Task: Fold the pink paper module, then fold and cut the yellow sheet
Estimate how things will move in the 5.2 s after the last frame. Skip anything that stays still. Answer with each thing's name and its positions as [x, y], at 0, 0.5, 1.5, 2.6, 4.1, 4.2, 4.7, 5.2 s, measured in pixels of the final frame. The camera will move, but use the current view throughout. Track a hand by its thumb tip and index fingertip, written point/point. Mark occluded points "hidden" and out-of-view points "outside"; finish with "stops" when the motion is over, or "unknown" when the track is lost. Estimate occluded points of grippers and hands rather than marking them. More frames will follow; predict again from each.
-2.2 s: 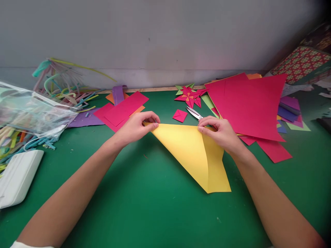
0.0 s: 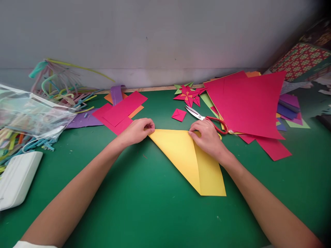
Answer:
left hand: [153, 130]/[152, 132] [152, 130]/[149, 133] [152, 131]/[147, 133] [174, 182]/[186, 158] [142, 152]/[145, 134] [139, 146]/[140, 132] [172, 170]/[180, 145] [169, 175]/[182, 157]
right hand: [192, 131]/[191, 135] [192, 131]/[190, 136] [193, 135]/[183, 139] [193, 137]/[181, 137] stops

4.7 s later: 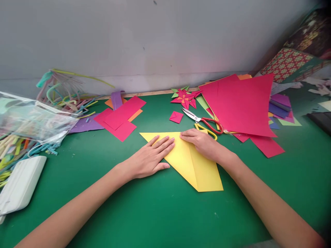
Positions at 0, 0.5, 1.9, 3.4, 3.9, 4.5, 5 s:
left hand: [171, 169]/[178, 145] [167, 174]/[179, 156] [177, 187]/[186, 161] [149, 152]/[149, 137] stops
right hand: [190, 138]/[178, 138] [191, 138]/[178, 138] [191, 138]/[178, 138] [151, 149]/[151, 142] [159, 165]/[159, 158] [191, 193]/[179, 183] [206, 204]/[193, 193]

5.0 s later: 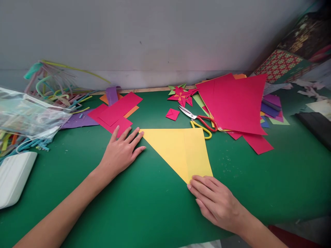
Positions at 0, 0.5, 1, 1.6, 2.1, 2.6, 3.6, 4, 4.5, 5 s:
yellow paper sheet: [179, 152] [166, 133] [165, 133] [165, 132] [166, 133] [169, 138] stops
long pink paper strip: [121, 108] [121, 108] [121, 108] [121, 108] [127, 105] stops
left hand: [143, 147]/[144, 132] [155, 157]/[161, 142] [155, 158]/[161, 143] [138, 142]/[143, 128] [129, 135]/[132, 121] [146, 152]/[153, 138] [145, 153]/[154, 142] [146, 157]/[155, 144] [146, 155]/[155, 145] [140, 152]/[146, 142]
right hand: [198, 198]/[186, 188] [180, 167]/[173, 161] [184, 170]/[176, 163] [169, 170]/[160, 149] [169, 170]/[161, 150] [166, 165]/[159, 151] [161, 164]/[155, 148] [172, 170]/[166, 157] [185, 175]/[177, 167] unknown

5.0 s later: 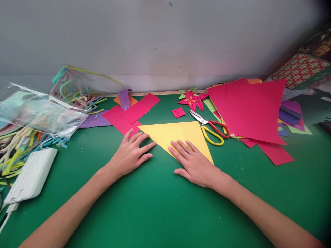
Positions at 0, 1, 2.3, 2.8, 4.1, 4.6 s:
yellow paper sheet: [181, 142] [181, 141] [182, 141] [182, 140] [185, 141] [188, 141]
left hand: [151, 155]/[157, 144] [134, 135]/[138, 126] [157, 130]/[155, 122] [156, 127]/[151, 128] [175, 134]/[176, 134] [180, 142]/[180, 138]

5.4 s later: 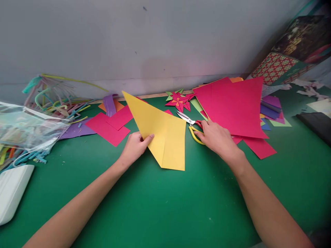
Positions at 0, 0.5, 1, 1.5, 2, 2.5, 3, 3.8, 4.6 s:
yellow paper sheet: [162, 133] [148, 122] [153, 124] [165, 133] [166, 136] [165, 133] [164, 132] [168, 133] [165, 129]
red and yellow handled scissors: [195, 125] [195, 114] [198, 117] [196, 121] [199, 117] [199, 118] [197, 119] [206, 116] [210, 120]
left hand: [154, 135]/[147, 145] [144, 126]/[139, 139] [152, 131]/[149, 143] [163, 140]/[162, 137] [163, 141]/[160, 142] [154, 133]/[149, 118] [156, 140]/[155, 120] [155, 139]/[157, 120] [153, 137]/[152, 119]
right hand: [197, 130]/[201, 127] [194, 120]/[196, 120] [183, 125]/[188, 124] [183, 127]/[188, 128] [185, 125]/[187, 122] [185, 126]/[189, 123] [185, 126]/[187, 122] [188, 124]/[188, 118] [188, 126]/[190, 121]

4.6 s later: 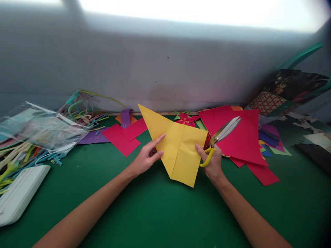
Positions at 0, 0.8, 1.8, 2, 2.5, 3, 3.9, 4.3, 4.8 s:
yellow paper sheet: [175, 145] [146, 100] [145, 103] [146, 99] [152, 105] [151, 107] [150, 104] [148, 103] [147, 103]
red and yellow handled scissors: [214, 141] [192, 160] [180, 175] [180, 174] [183, 174] stops
left hand: [164, 151]/[164, 135] [155, 119]/[146, 99] [155, 126]/[140, 100] [153, 124]/[137, 97] [164, 132]/[148, 103] [167, 135]/[153, 106] stops
right hand: [195, 144]/[197, 140] [195, 158]/[180, 167] [173, 178]/[173, 184] [174, 177]/[174, 184] [176, 176]/[175, 183] [177, 175]/[177, 183] stops

